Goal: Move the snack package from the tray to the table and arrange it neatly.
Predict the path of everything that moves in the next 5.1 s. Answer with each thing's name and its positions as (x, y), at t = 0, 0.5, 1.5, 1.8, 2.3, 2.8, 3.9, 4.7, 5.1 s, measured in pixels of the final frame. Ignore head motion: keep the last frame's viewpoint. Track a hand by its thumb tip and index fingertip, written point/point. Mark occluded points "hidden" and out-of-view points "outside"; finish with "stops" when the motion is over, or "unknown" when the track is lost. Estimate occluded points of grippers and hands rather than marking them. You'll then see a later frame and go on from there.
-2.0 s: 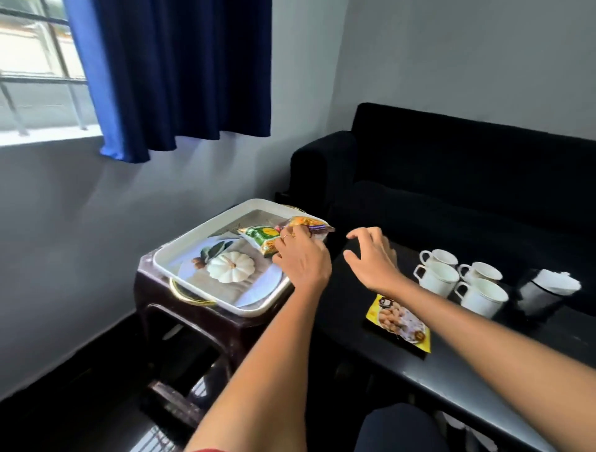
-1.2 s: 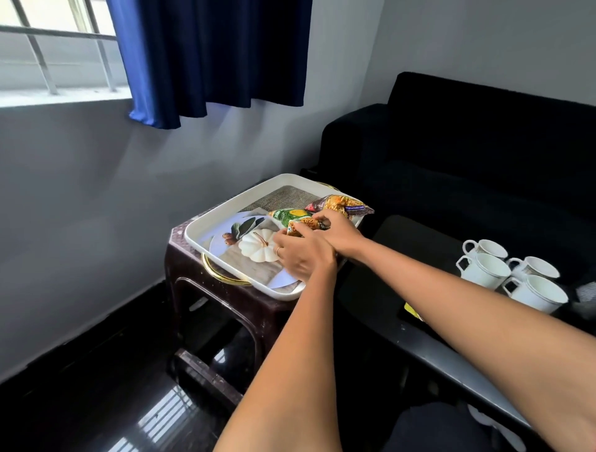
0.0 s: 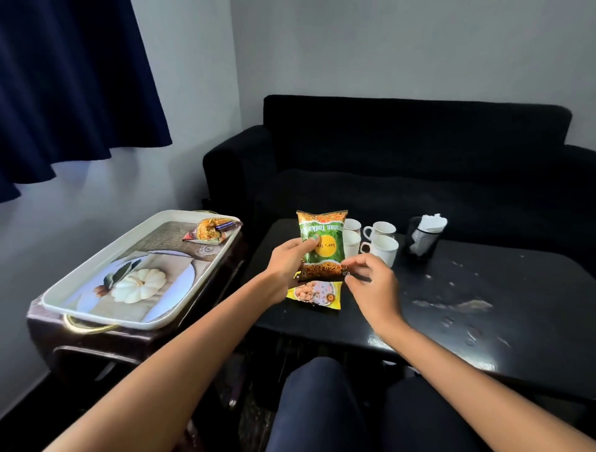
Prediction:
green snack packet: (323, 246) (339, 279) (350, 283) (350, 288) (373, 297) (364, 289) (370, 296) stops
left hand: (319, 238)/(322, 247) (338, 276)/(340, 265) (334, 259)/(332, 270) (336, 268)/(331, 271) (351, 321)/(340, 287) (332, 328)/(325, 290) (281, 261)/(266, 233) (221, 258)/(202, 257) (213, 252)/(189, 247)
right hand: (349, 277)/(342, 264) (358, 270)/(381, 241) (370, 291)/(372, 284) (362, 300)/(363, 292) (379, 305)/(384, 301) (377, 296)/(381, 296) (320, 259)/(318, 248) (219, 229)/(225, 214) (223, 216)/(224, 215)

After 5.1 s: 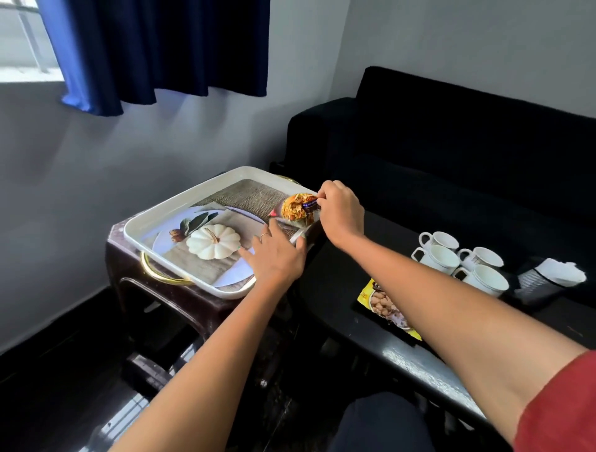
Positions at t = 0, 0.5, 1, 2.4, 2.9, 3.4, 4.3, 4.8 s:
maroon and orange Mixture snack packet: (298, 208) (413, 235) (520, 321) (495, 333) (487, 336) (490, 327) (485, 324) (499, 332)
left hand: (300, 232)/(273, 218) (435, 261)/(410, 207) (550, 351)/(516, 304) (502, 281)/(481, 278) (496, 285)/(494, 300) (489, 274)/(489, 288) (480, 274)/(482, 289) (519, 288)/(492, 276)
right hand: (322, 194)/(322, 193) (434, 212)/(429, 212) (557, 297)/(558, 282) (529, 321)/(531, 323) (521, 311)/(513, 321) (537, 306)/(542, 312) (539, 313)/(547, 307) (500, 324)/(513, 320)

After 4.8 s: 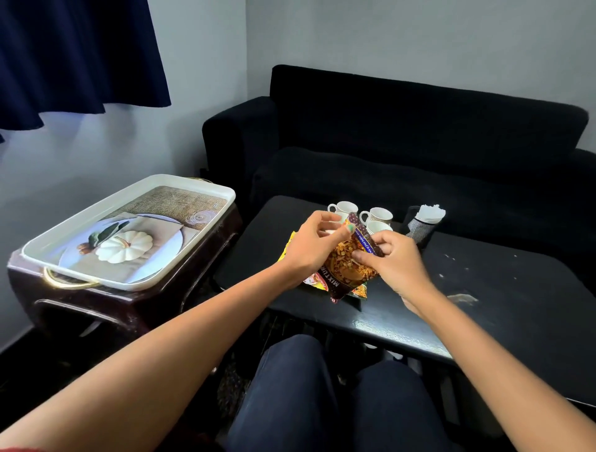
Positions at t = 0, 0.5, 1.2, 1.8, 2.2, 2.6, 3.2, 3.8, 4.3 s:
maroon and orange Mixture snack packet: (349, 259) (366, 236) (354, 250) (393, 297) (396, 302) (397, 299) (394, 284) stops
left hand: (352, 223)/(343, 220) (346, 222)/(345, 236) (352, 225)/(354, 228) (379, 279)/(372, 284) (373, 306)/(367, 298) (370, 315)/(371, 275) (370, 307)/(369, 273) (374, 291)/(373, 265) (374, 296)/(371, 269)
right hand: (350, 253)/(357, 248) (374, 244)/(373, 243) (352, 263)/(374, 241) (393, 288)/(405, 290) (405, 300)/(429, 288) (388, 315)/(402, 288) (387, 301)/(396, 277) (392, 290)/(403, 277) (385, 294)/(395, 272)

